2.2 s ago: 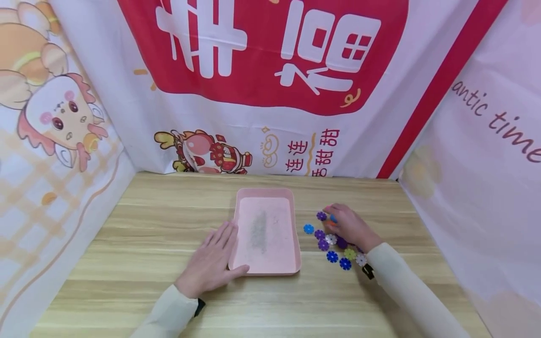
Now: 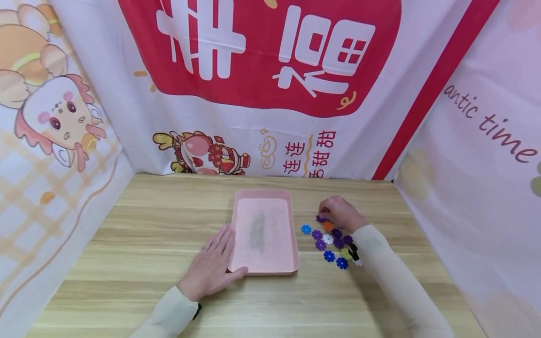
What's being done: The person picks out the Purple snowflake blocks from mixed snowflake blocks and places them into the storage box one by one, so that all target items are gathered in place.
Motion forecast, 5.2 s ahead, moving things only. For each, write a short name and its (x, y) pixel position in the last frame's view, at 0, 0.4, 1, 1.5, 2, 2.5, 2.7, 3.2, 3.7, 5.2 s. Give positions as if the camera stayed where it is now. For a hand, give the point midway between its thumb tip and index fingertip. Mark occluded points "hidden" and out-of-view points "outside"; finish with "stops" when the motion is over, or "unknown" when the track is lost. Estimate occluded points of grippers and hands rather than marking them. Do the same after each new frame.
purple snowflake block: (320, 219) (315, 216) (289, 222) (265, 234) (253, 249) (250, 255) (248, 256) stops
right hand: (315, 216) (311, 214) (285, 218) (261, 231) (249, 244) (245, 250) (244, 251) (242, 251) (257, 239) (311, 233)

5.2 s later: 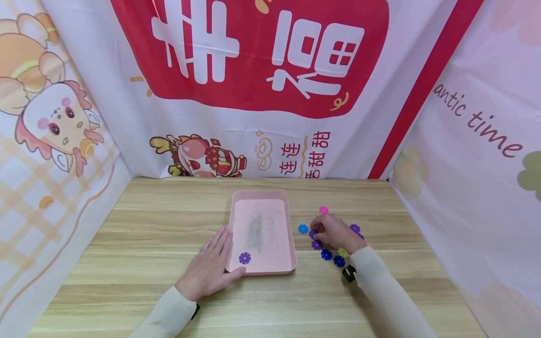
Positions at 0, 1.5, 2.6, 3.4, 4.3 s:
purple snowflake block: (314, 234) (289, 215) (247, 232) (244, 240) (245, 242)
right hand: (308, 232) (285, 213) (244, 228) (240, 235) (251, 226)

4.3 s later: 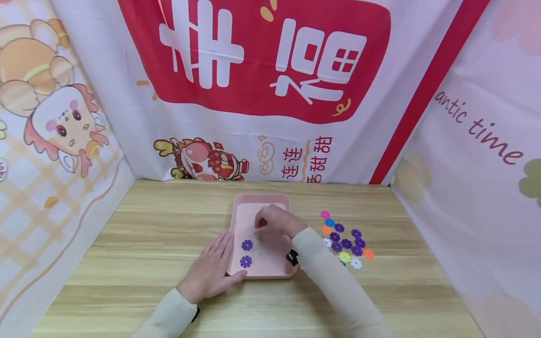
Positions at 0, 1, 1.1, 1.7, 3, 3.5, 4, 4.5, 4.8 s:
purple snowflake block: (317, 249) (317, 249) (317, 249) (317, 249) (319, 250) (317, 242) (306, 233) (284, 226) (267, 224)
right hand: (253, 229) (306, 239) (309, 241) (311, 248) (313, 248) (313, 239) (303, 231) (281, 223) (264, 221)

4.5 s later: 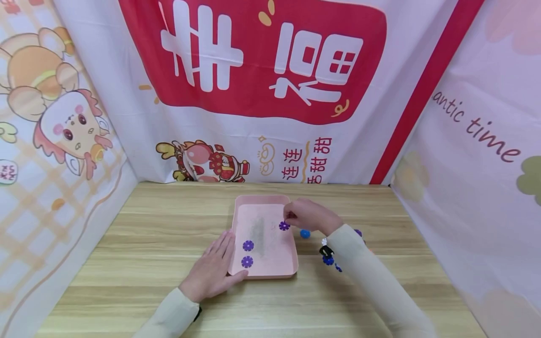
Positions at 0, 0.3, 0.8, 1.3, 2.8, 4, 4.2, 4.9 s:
purple snowflake block: (284, 225) (267, 224) (250, 226) (247, 229) stops
right hand: (281, 223) (264, 221) (248, 223) (245, 225) (256, 221) (328, 243) (335, 243) (340, 245)

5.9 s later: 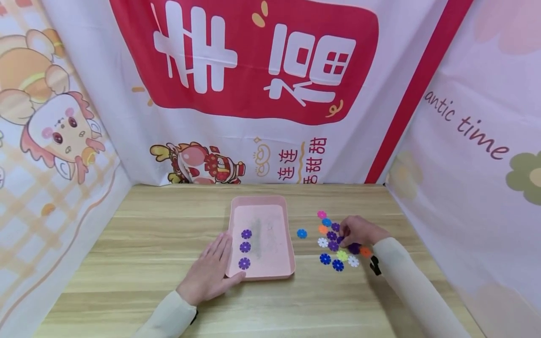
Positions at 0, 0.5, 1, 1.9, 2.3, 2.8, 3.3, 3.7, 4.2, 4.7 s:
purple snowflake block: (341, 240) (341, 239) (337, 236) (295, 210) (266, 208) (248, 214) (247, 220) stops
right hand: (337, 242) (338, 239) (337, 231) (294, 207) (265, 206) (251, 212) (249, 220) (248, 220) (249, 218) (275, 202)

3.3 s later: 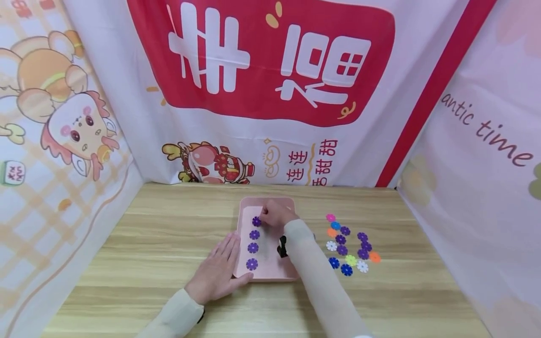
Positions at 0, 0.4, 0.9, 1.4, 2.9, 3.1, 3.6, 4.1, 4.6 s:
purple snowflake block: (345, 230) (345, 230) (345, 230) hidden (344, 230) (344, 230) (345, 229) (344, 227) (334, 216)
right hand: (258, 220) (257, 221) (258, 219) (285, 204) (339, 229) (339, 230) (340, 230) (341, 225) (332, 213)

